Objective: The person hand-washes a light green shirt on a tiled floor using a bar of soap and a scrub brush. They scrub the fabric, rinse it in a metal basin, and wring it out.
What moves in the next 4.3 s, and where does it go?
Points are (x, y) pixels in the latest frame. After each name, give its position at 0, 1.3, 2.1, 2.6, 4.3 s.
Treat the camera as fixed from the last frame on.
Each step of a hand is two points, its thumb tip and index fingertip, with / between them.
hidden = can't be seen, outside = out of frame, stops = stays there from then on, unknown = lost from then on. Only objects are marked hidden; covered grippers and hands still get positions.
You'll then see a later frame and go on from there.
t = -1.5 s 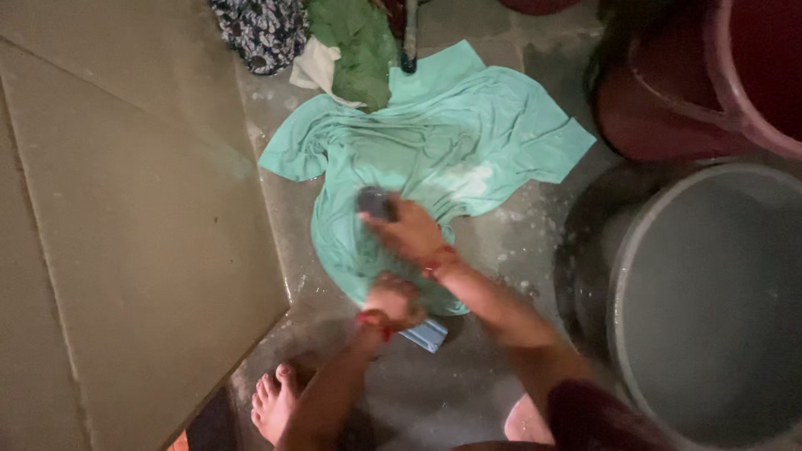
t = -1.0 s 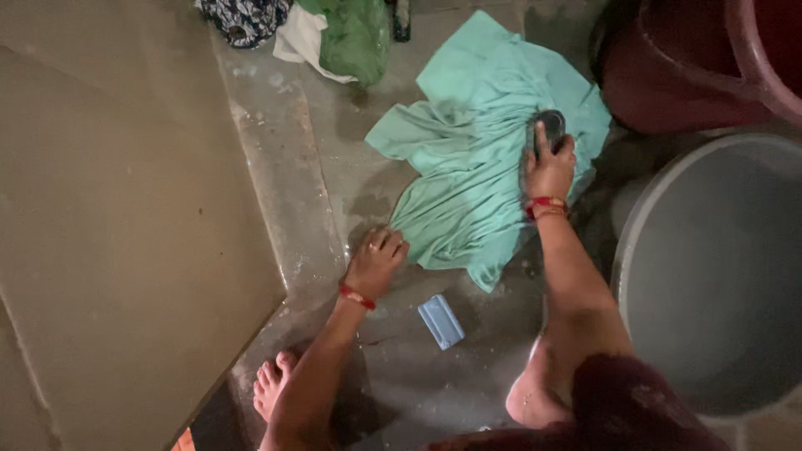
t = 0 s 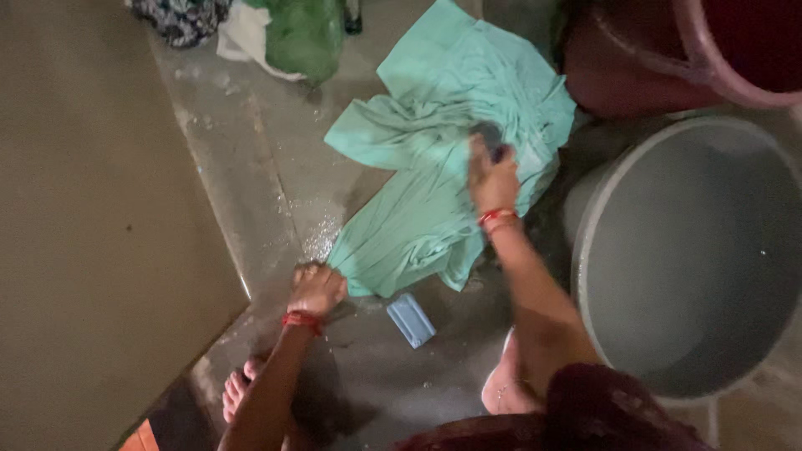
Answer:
light green shirt: (451, 150) (453, 152) (453, 159) (449, 155) (407, 235)
dark scrub brush with pale bristles: (487, 144) (469, 133) (407, 172) (411, 147) (508, 121)
left hand: (346, 286)/(341, 283) (365, 224)/(370, 216) (361, 289)/(350, 255) (354, 291)/(343, 259) (336, 248)/(337, 239)
right hand: (470, 153)/(495, 151) (457, 148)/(469, 117) (413, 194)/(404, 178) (405, 173)/(392, 151) (480, 127)/(481, 132)

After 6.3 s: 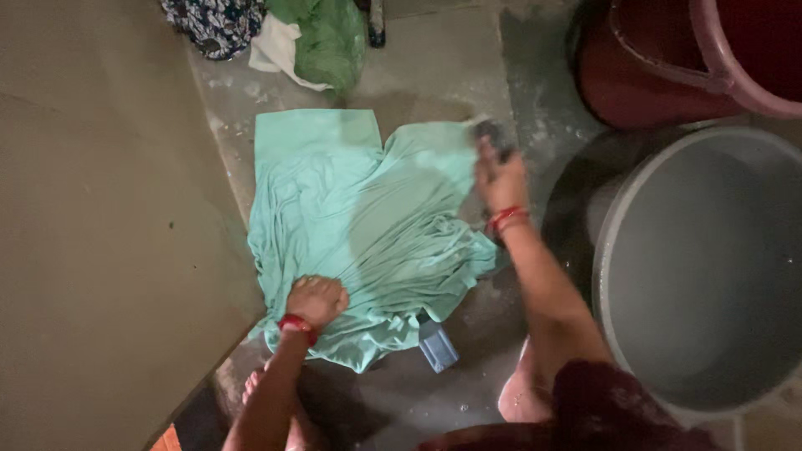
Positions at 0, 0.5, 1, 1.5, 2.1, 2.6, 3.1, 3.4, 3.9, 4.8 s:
light green shirt: (363, 232) (376, 228) (352, 253) (342, 229) (333, 234) (330, 267) (343, 274) (371, 254) (351, 295) (321, 294)
dark scrub brush with pale bristles: (491, 143) (510, 188) (439, 199) (500, 189) (523, 319) stops
left hand: (342, 293)/(333, 295) (436, 258)/(427, 249) (394, 301)/(385, 299) (379, 272)/(371, 266) (412, 320)/(401, 276) (365, 224)/(358, 201) (349, 235)/(345, 195) (368, 250)/(356, 208) (401, 266)/(393, 253) (382, 208)/(382, 205)
right hand: (482, 151)/(492, 159) (486, 206)/(500, 181) (431, 214)/(423, 199) (487, 197)/(510, 166) (420, 271)/(417, 262) (397, 237)/(400, 226) (420, 230)/(408, 234) (567, 212)/(537, 224) (478, 243)/(484, 242) (419, 333)/(413, 330)

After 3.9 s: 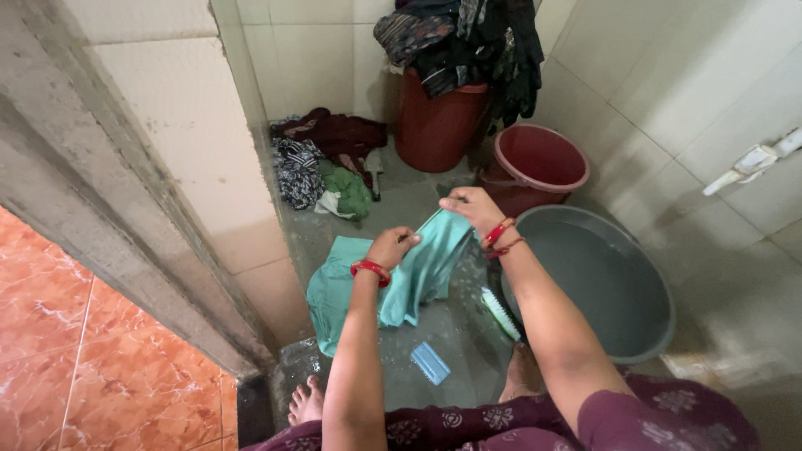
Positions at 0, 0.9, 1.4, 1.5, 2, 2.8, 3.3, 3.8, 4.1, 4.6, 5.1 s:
light green shirt: (395, 273) (376, 290) (388, 289) (385, 292) (402, 303) (435, 283) (441, 257) (433, 251) (424, 255) (446, 264) (455, 264)
left hand: (418, 240)/(413, 244) (405, 235)/(404, 240) (358, 227)/(364, 228) (405, 231)/(407, 231) (514, 257)/(520, 260) (523, 280)/(512, 278) (472, 337)/(473, 328) (407, 244)/(418, 244) (363, 253)/(374, 250) (420, 256)/(421, 246) (450, 271)/(447, 257)
right hand: (442, 205)/(446, 211) (430, 260)/(427, 256) (487, 318)/(486, 319) (442, 308)/(439, 306) (426, 239)/(418, 233) (407, 272)/(400, 266) (426, 187)/(418, 180) (444, 195)/(436, 187) (468, 182)/(462, 174) (463, 194)/(464, 178) (453, 218)/(451, 201)

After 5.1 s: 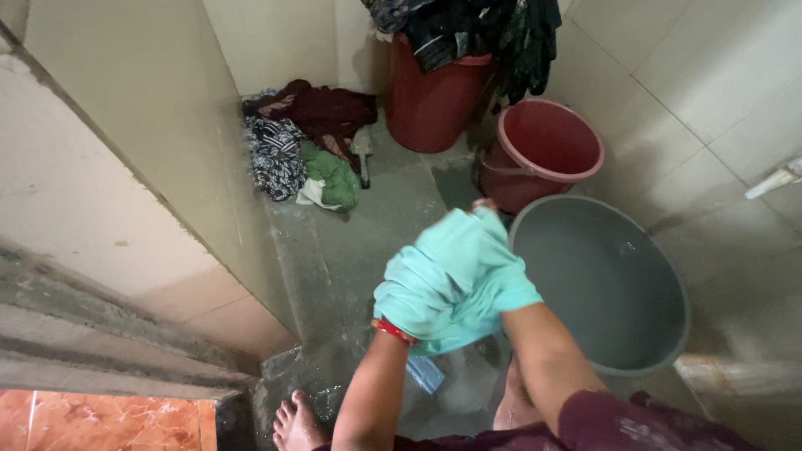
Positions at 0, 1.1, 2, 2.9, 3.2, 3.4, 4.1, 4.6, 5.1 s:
light green shirt: (454, 278) (444, 304) (418, 274) (415, 303) (421, 295) (424, 276) (424, 280) (405, 283) (571, 155)
left hand: (447, 288)/(444, 270) (416, 281)/(426, 269) (431, 221)/(394, 180) (430, 257)/(417, 265) (429, 232)/(431, 239) (464, 232)/(462, 240) (404, 211)/(402, 214) (461, 245)/(447, 243) (410, 232)/(406, 229)
right hand: (451, 230)/(449, 209) (458, 297)/(442, 279) (434, 225)/(430, 223) (431, 244)/(427, 244) (442, 266)/(436, 254) (422, 269)/(415, 257) (421, 289)/(414, 272) (407, 291)/(410, 267) (686, 68)/(647, 62)

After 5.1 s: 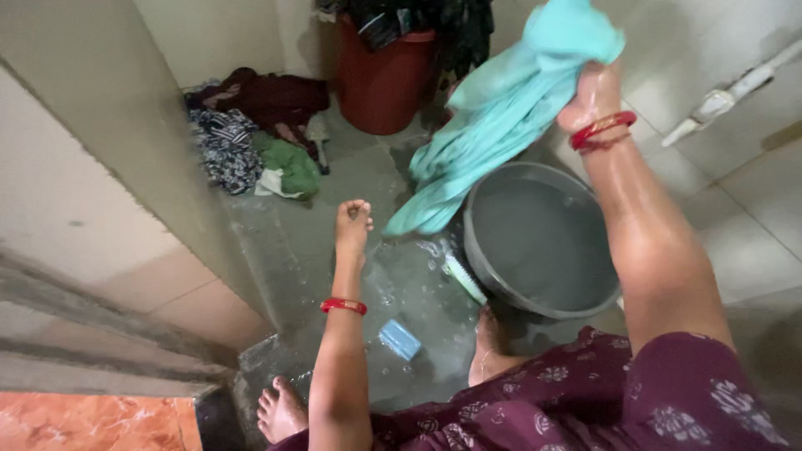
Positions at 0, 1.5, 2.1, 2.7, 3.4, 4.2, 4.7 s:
light green shirt: (501, 113) (363, 177) (361, 219) (385, 190) (380, 161) (357, 222) (354, 228)
left hand: (367, 204)/(363, 203) (304, 137)/(301, 133) (380, 233)/(367, 219) (296, 146)/(295, 148) (268, 59)/(245, 68) (314, 301)/(306, 295) (368, 332)/(373, 305)
right hand: (588, 22)/(557, 19) (429, 141)/(422, 146) (377, 185)/(367, 172) (462, 107)/(467, 99) (471, 41)/(475, 48) (444, 218)/(438, 222) (512, 228)/(496, 222)

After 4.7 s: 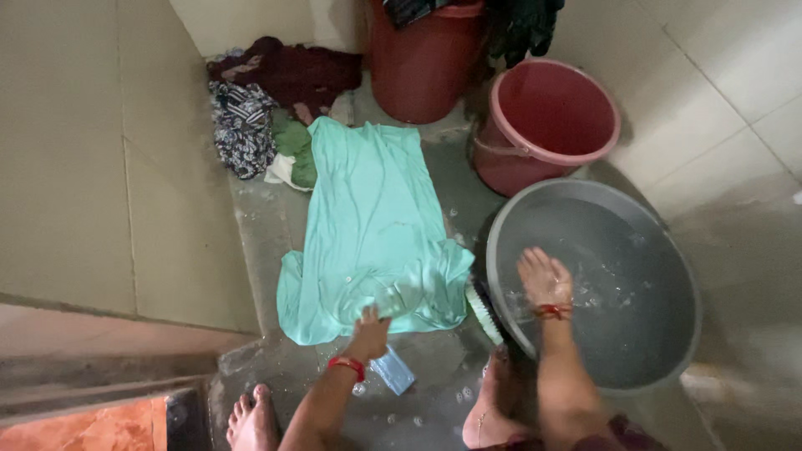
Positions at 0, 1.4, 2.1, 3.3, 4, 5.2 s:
light green shirt: (373, 232) (373, 232) (377, 215) (385, 231) (381, 256) (390, 310)
blue soap bar: (392, 370) (389, 357) (416, 236) (444, 257) (375, 276) (432, 251)
left hand: (380, 346)/(388, 315) (356, 305)/(362, 294) (361, 314)/(358, 299) (414, 304)/(413, 278) (382, 366)/(384, 352) (379, 284)/(373, 270)
right hand: (558, 258)/(540, 247) (402, 378)/(385, 356) (415, 257)/(413, 236) (451, 275)/(445, 255) (390, 286)/(382, 287) (440, 271)/(438, 255)

